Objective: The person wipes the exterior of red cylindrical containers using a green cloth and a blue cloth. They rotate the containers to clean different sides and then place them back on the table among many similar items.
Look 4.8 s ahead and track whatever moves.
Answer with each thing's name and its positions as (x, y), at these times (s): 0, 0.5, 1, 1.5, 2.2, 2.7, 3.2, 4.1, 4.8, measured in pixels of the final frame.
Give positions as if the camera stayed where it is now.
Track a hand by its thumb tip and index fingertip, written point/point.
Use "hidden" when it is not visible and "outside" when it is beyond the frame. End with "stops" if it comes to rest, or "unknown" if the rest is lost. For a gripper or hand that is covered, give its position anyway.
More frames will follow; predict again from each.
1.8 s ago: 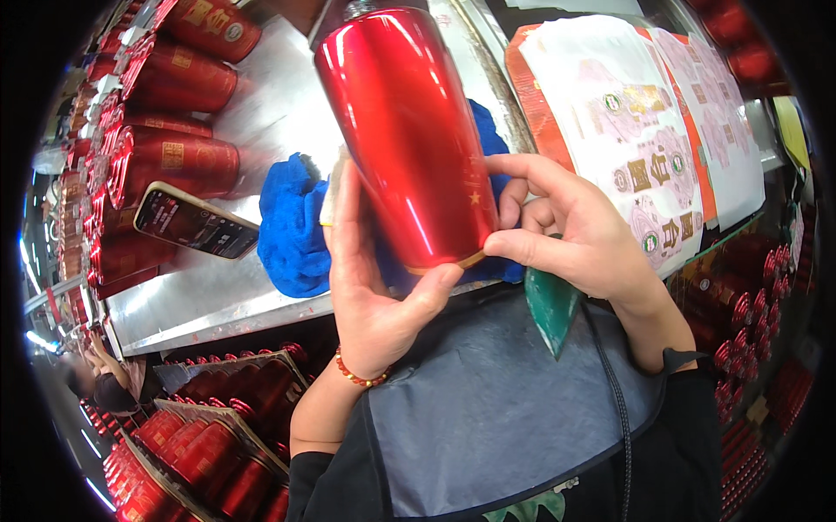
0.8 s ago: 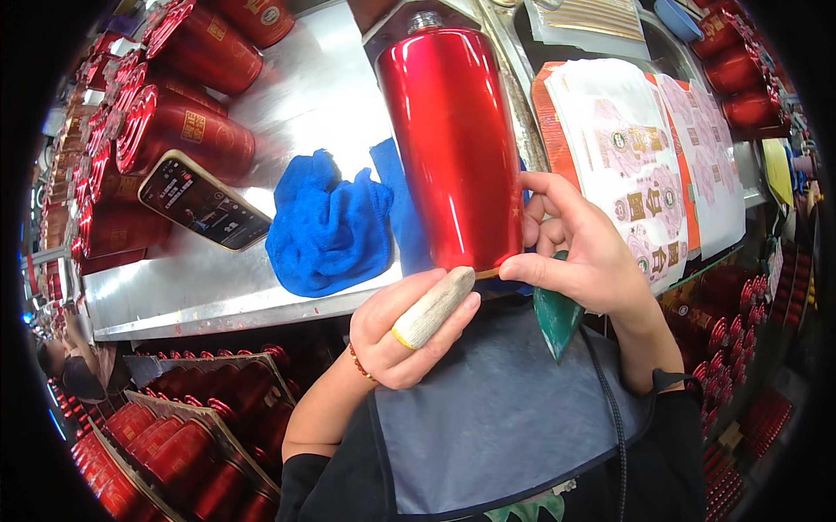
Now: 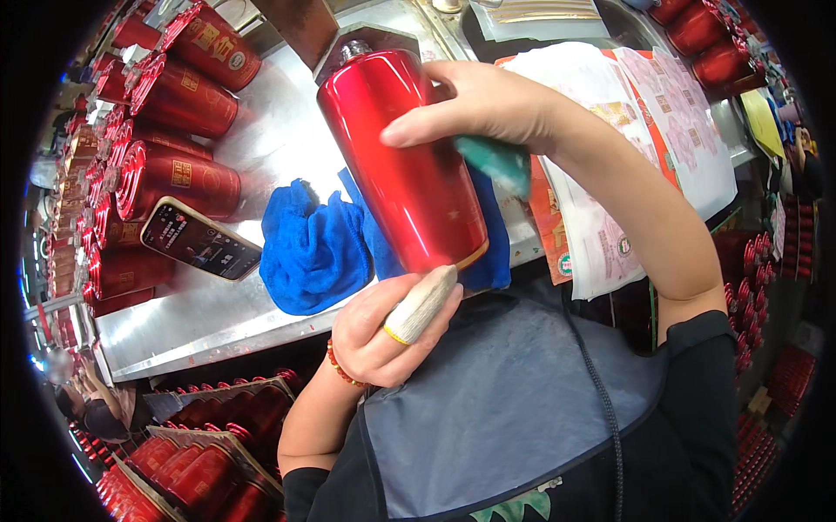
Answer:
green scraper: (496, 162) (503, 164) (481, 155) (491, 144) (486, 128) (470, 154) (546, 293) stops
left hand: (426, 303)/(451, 286) (431, 298)/(451, 291) (429, 299)/(445, 291) (426, 302)/(442, 294) (425, 304)/(440, 291) (423, 309)/(440, 291) (435, 279)/(345, 192) (433, 269)/(351, 190) (435, 274)/(360, 195)
right hand: (380, 153)/(392, 106) (384, 149)/(401, 118) (369, 137)/(405, 87) (378, 138)/(397, 90) (392, 126)/(389, 111) (365, 148)/(386, 95) (471, 261)/(458, 175) stops

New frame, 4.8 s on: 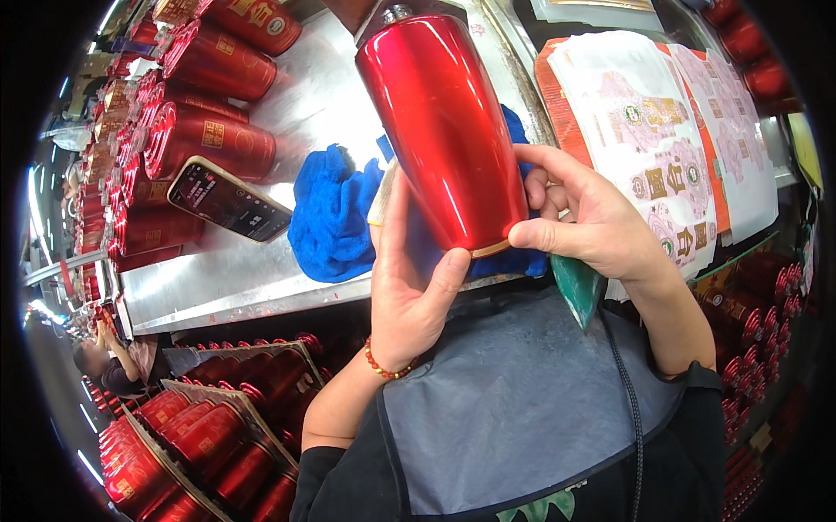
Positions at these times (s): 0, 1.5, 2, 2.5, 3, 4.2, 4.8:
red bottle with gold lettering: (441, 134) (439, 136) (442, 136) (439, 134) (440, 137) (460, 137) (471, 123)
green scraper: (577, 284) (588, 273) (569, 297) (580, 276) (583, 277) (544, 150) (575, 105)
left hand: (469, 253)/(399, 164) (480, 250)/(386, 158) (466, 250)/(389, 158) (469, 253)/(383, 154) (462, 266)/(388, 189) (486, 273)/(496, 258) (497, 271)/(497, 252)
right hand: (509, 244)/(504, 158) (520, 222)/(510, 154) (500, 252)/(503, 155) (511, 229)/(497, 160) (516, 213)/(502, 148) (451, 109)/(449, 64) (483, 84)/(468, 62)

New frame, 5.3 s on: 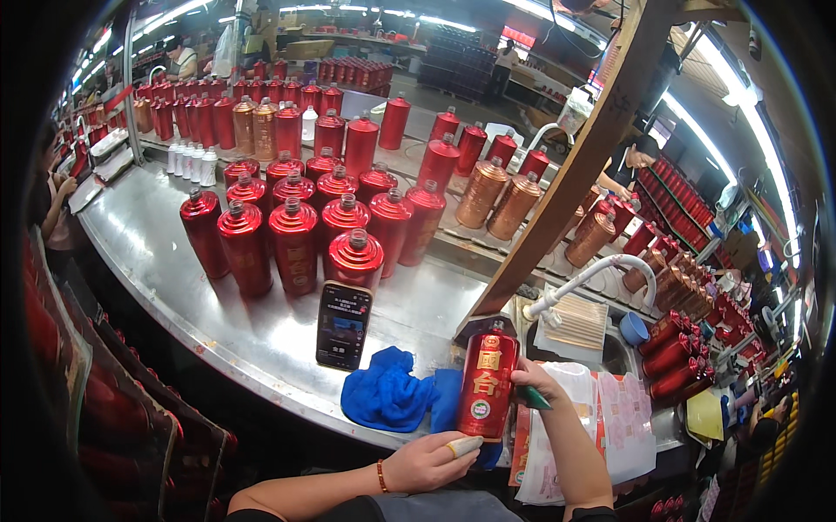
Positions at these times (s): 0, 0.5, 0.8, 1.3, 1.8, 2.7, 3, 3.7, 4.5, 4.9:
green scraper: (536, 397) (531, 396) (535, 397) (532, 397) (527, 397) (539, 398) (531, 408) (528, 403) (499, 412) (521, 401)
left hand: (466, 464)/(476, 449) (467, 463)/(475, 449) (467, 462)/(475, 449) (468, 463)/(476, 450) (466, 464)/(474, 450) (474, 443)/(495, 412) (451, 441)/(454, 405) (445, 459)/(462, 451) (447, 457)/(465, 451) (456, 440)/(480, 418)
right hand: (506, 372)/(493, 353) (504, 368)/(491, 353) (505, 371)/(492, 353) (505, 374)/(491, 358) (500, 377)/(484, 363) (520, 360)/(497, 354) (513, 366)/(489, 362) (498, 372)/(484, 364) (472, 377)/(474, 365) (509, 357)/(485, 351)

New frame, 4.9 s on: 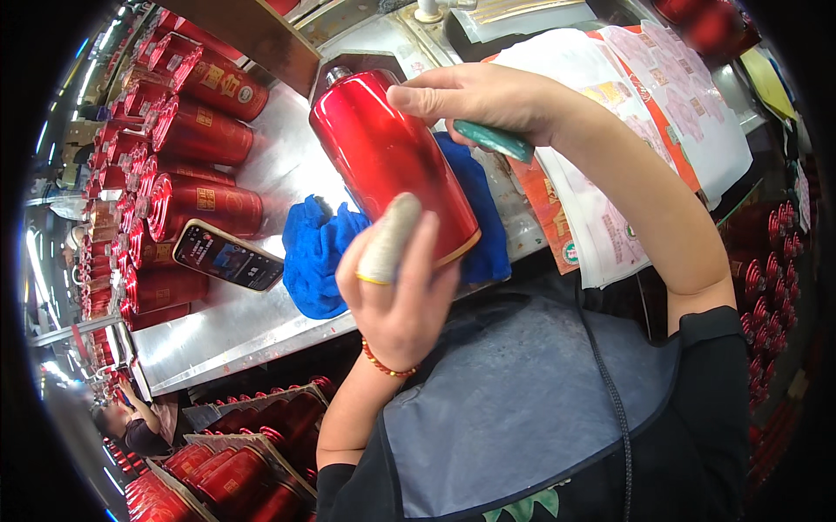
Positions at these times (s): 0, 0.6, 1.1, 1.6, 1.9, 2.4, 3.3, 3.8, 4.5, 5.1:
green scraper: (494, 140) (475, 135) (478, 131) (478, 132) (463, 171) (470, 172) (469, 173) (484, 131) (479, 159) (464, 104)
left hand: (443, 258)/(432, 222) (431, 295)/(430, 282) (436, 299)/(440, 285) (446, 297)/(449, 285) (452, 295)/(456, 282) (443, 265)/(344, 197) (427, 263)/(342, 196) (419, 298)/(429, 287) (452, 297)/(457, 283) (472, 257)/(359, 179)
right hand: (379, 109)/(398, 106) (372, 131)/(381, 122) (377, 135)/(390, 128) (385, 139)/(393, 121) (360, 175)/(390, 109) (357, 166)/(386, 114) (359, 165)/(384, 109) (385, 137)/(389, 130) (367, 150)/(385, 113) (384, 61)/(402, 104)

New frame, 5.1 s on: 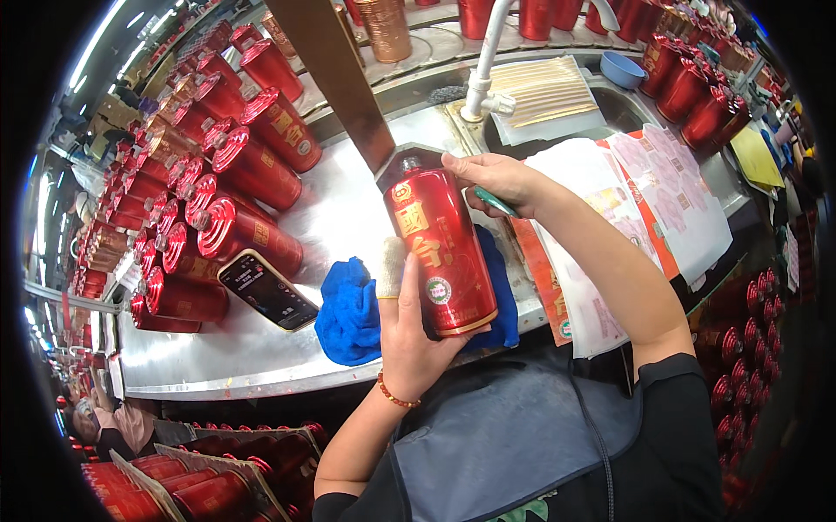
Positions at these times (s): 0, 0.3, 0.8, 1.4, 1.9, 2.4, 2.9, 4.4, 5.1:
red bottle with gold lettering: (440, 251) (439, 254) (452, 319) (770, 280) (745, 167) (734, 162) hidden hidden (740, 135)
green scraper: (494, 201) (494, 199) (545, 267) (782, 350) (760, 180) (748, 154) outside (754, 174) (544, 269)
plain red bottle: hidden hidden hidden hidden hidden hidden hidden (666, 175) (452, 272)
left hand: (485, 327)/(410, 252) (478, 334)/(404, 257) (404, 381)/(373, 287) (455, 357)/(461, 290) (376, 319)/(382, 287) (369, 313)/(371, 287) (398, 311)/(399, 281) (492, 293)/(482, 209) (435, 236)/(416, 217)
right hand: (437, 155)/(442, 192) (430, 154)/(435, 192) (484, 207)/(483, 230) (810, 289)/(812, 294) (768, 148)/(773, 158) (755, 130)/(760, 137) outside (696, 114)/(702, 125) (466, 245)/(450, 216)

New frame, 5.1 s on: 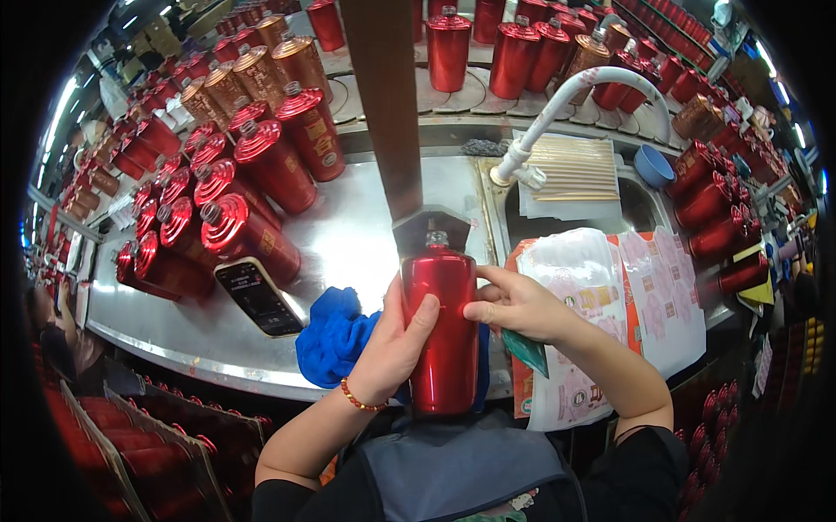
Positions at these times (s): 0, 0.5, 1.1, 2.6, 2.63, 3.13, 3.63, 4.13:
green scraper: (525, 350) (534, 333) (615, 269) (577, 424) (578, 425) (571, 426) (575, 436) (566, 429)
plain red bottle: (441, 329) (435, 314) (444, 312) stops
pink label decal: (581, 345) (581, 345) (581, 345) (516, 376) (501, 377) (491, 377) (489, 393) (471, 414)
left hand: (437, 296)/(423, 265) (432, 300)/(387, 239) (446, 312)/(398, 254) (453, 320)/(406, 259) (452, 320)/(406, 260) (451, 318)/(409, 258) (449, 317)/(406, 263) (445, 307)/(418, 253)
right hand: (463, 311)/(454, 273) (491, 288)/(482, 251) (582, 259)/(581, 218) (547, 397)/(528, 394) (545, 398)/(526, 395) (545, 401)/(517, 397) (549, 417)/(522, 406) (520, 401)/(499, 395)

